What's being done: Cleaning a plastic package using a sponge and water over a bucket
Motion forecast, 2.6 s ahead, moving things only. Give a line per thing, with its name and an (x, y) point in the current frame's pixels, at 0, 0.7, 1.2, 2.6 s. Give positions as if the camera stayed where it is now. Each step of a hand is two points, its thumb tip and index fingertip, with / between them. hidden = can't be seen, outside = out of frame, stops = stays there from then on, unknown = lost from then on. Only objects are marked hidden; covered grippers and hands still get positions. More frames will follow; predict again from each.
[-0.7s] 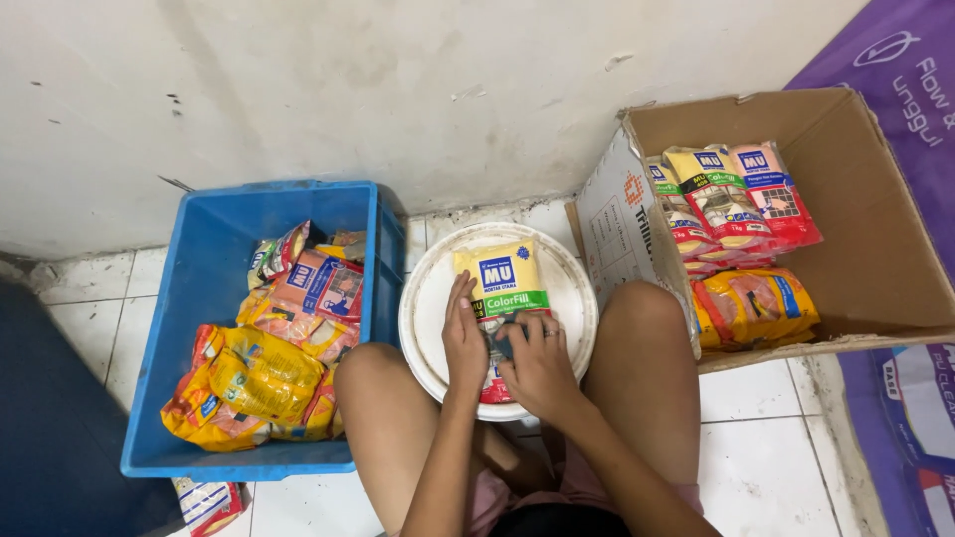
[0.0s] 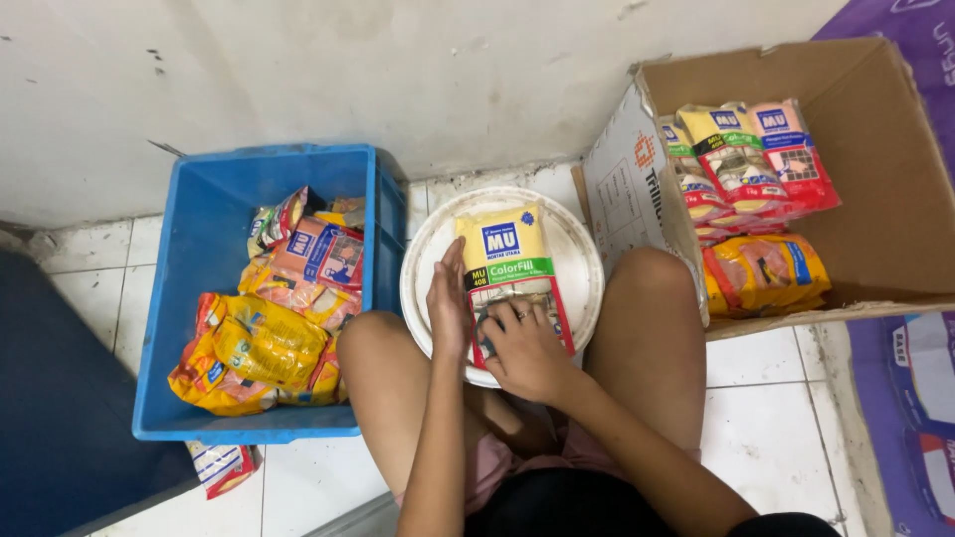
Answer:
yellow and red MU ColorFill package: (512, 283) (521, 292) (518, 284) (519, 304)
dark blue-green sponge: (504, 313) (492, 218) (551, 278) (535, 259)
left hand: (438, 262)/(458, 238) (467, 290)/(464, 276) (482, 245)/(482, 268) (446, 298)/(456, 288)
right hand: (493, 357)/(490, 336) (490, 231)/(489, 220) (545, 308)/(545, 285) (527, 278)/(528, 255)

